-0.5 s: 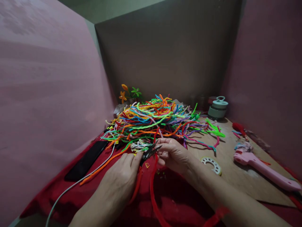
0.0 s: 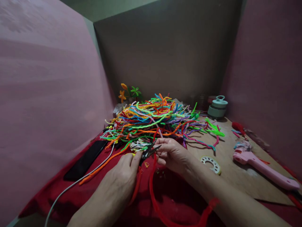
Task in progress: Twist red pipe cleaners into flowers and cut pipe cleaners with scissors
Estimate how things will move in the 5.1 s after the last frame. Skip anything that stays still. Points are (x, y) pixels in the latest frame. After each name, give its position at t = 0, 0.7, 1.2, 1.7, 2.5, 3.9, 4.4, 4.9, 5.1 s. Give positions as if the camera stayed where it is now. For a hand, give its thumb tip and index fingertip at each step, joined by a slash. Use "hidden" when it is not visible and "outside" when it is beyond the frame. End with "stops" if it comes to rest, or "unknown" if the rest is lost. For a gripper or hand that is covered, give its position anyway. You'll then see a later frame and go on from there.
red-handled scissors: (140, 166) (141, 166) (106, 178) (116, 176) (118, 163) (117, 160) stops
red pipe cleaner: (152, 189) (149, 193) (161, 183) (165, 180) (167, 180) (141, 140) (135, 142) (150, 123) (149, 121)
left hand: (132, 168)/(142, 153) (130, 171)/(142, 154) (107, 177)/(105, 182) (119, 175)/(121, 173) (120, 160)/(119, 159) (118, 112)/(119, 110) (111, 109)/(111, 107) (112, 115)/(111, 112) (114, 116)/(110, 115)
right hand: (154, 150)/(157, 147) (155, 148)/(159, 146) (156, 146)/(156, 142) (157, 144)/(157, 142) (158, 146)/(159, 142) (150, 148)/(142, 150) (143, 152)/(137, 157) (169, 124)/(164, 121) (167, 126)/(164, 121)

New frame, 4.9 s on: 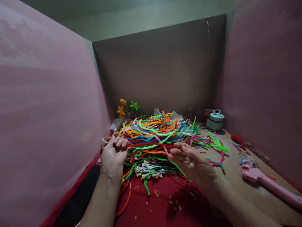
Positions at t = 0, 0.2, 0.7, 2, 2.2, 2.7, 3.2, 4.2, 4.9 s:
red pipe cleaner: (160, 146) (159, 144) (169, 170) (161, 163) (160, 164) (160, 171) (162, 148) stops
left hand: (116, 137)/(116, 135) (118, 138)/(115, 138) (142, 137)/(146, 135) (147, 139)/(148, 144) (144, 138)/(147, 145) (150, 140)/(151, 144) (168, 151)/(169, 148) (169, 153)/(170, 157) (168, 153)/(166, 162)
right hand: (184, 149)/(177, 145) (182, 152)/(177, 145) (183, 144)/(178, 147) (164, 165)/(167, 170) (164, 167)/(162, 168) (164, 176)/(159, 183) (170, 164)/(169, 169) (169, 162)/(167, 169) (167, 165)/(169, 170)

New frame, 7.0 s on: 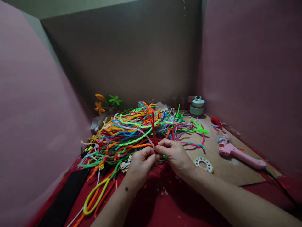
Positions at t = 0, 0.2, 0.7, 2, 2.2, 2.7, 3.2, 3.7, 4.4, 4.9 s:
red pipe cleaner: (155, 139) (157, 139) (152, 142) (149, 152) (148, 152) (148, 154) (147, 153) (151, 151) (152, 146) (153, 145)
left hand: (161, 155)/(156, 161) (160, 156)/(157, 162) (150, 147)/(150, 142) (150, 158)/(151, 162) (148, 160)/(149, 164) (148, 162)/(149, 165) (151, 159)/(145, 165) (148, 157)/(149, 151) (153, 153)/(150, 159) (149, 152)/(151, 151)
right hand: (155, 148)/(157, 151) (156, 146)/(158, 150) (152, 151)/(155, 155) (152, 160)/(153, 163) (153, 162)/(154, 164) (152, 163)/(152, 165) (155, 159)/(152, 164) (155, 156)/(152, 158) (157, 157)/(155, 163) (154, 153)/(152, 156)

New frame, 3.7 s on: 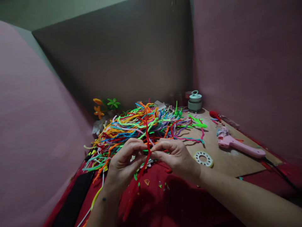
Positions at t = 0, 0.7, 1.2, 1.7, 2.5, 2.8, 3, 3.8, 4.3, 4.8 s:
red pipe cleaner: (149, 150) (150, 144) (151, 144) (151, 148) (150, 157) (150, 155) stops
left hand: (146, 156)/(147, 150) (151, 151)/(149, 157) (148, 151)/(149, 150) (148, 153)/(151, 154) (151, 153)/(150, 157) (151, 151)/(150, 154) (151, 150)/(150, 154) (150, 149)/(149, 153) (151, 149)/(153, 152) (150, 150)/(152, 150)
right hand: (152, 154)/(150, 156) (155, 155)/(154, 161) (153, 151)/(150, 155) (154, 153)/(152, 159) (152, 159)/(150, 162) (151, 158)/(149, 164) (152, 160)/(150, 165) (151, 158)/(153, 166) (151, 158)/(153, 164) (150, 159)/(150, 161)

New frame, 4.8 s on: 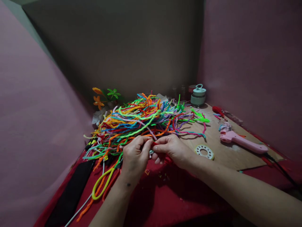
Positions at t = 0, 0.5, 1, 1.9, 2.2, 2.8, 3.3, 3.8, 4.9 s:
red pipe cleaner: (154, 145) (154, 148) (153, 146) (151, 143) (151, 144) (152, 144) (155, 145) (162, 136) (160, 134)
left hand: (152, 141)/(153, 142) (153, 140)/(153, 144) (153, 140)/(152, 145) (148, 135)/(150, 140) (149, 136)/(149, 141) (150, 138)/(150, 141) (157, 142)/(155, 147) (165, 146)/(161, 151) (161, 151)/(169, 148)
right hand: (152, 149)/(151, 152) (153, 141)/(151, 151) (150, 150)/(151, 156) (152, 151)/(156, 158) (152, 152)/(155, 158) (152, 152)/(155, 158) (151, 153)/(152, 158) (158, 135)/(157, 136) (158, 142)/(159, 140)

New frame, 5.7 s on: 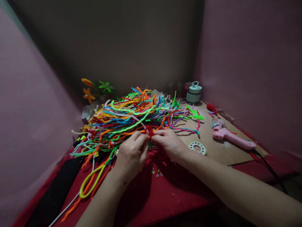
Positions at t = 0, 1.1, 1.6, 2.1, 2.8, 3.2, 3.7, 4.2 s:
left hand: (148, 142)/(152, 141) (146, 145)/(151, 143) (149, 144)/(153, 134) (151, 138)/(145, 139) (151, 143)/(150, 142) (150, 142)/(151, 142) (154, 145)/(151, 129) (156, 152)/(152, 130)
right hand: (152, 139)/(148, 142) (152, 140)/(143, 137) (149, 140)/(148, 140) (148, 139)/(146, 140) (150, 138)/(149, 138) (151, 136)/(153, 140) stops

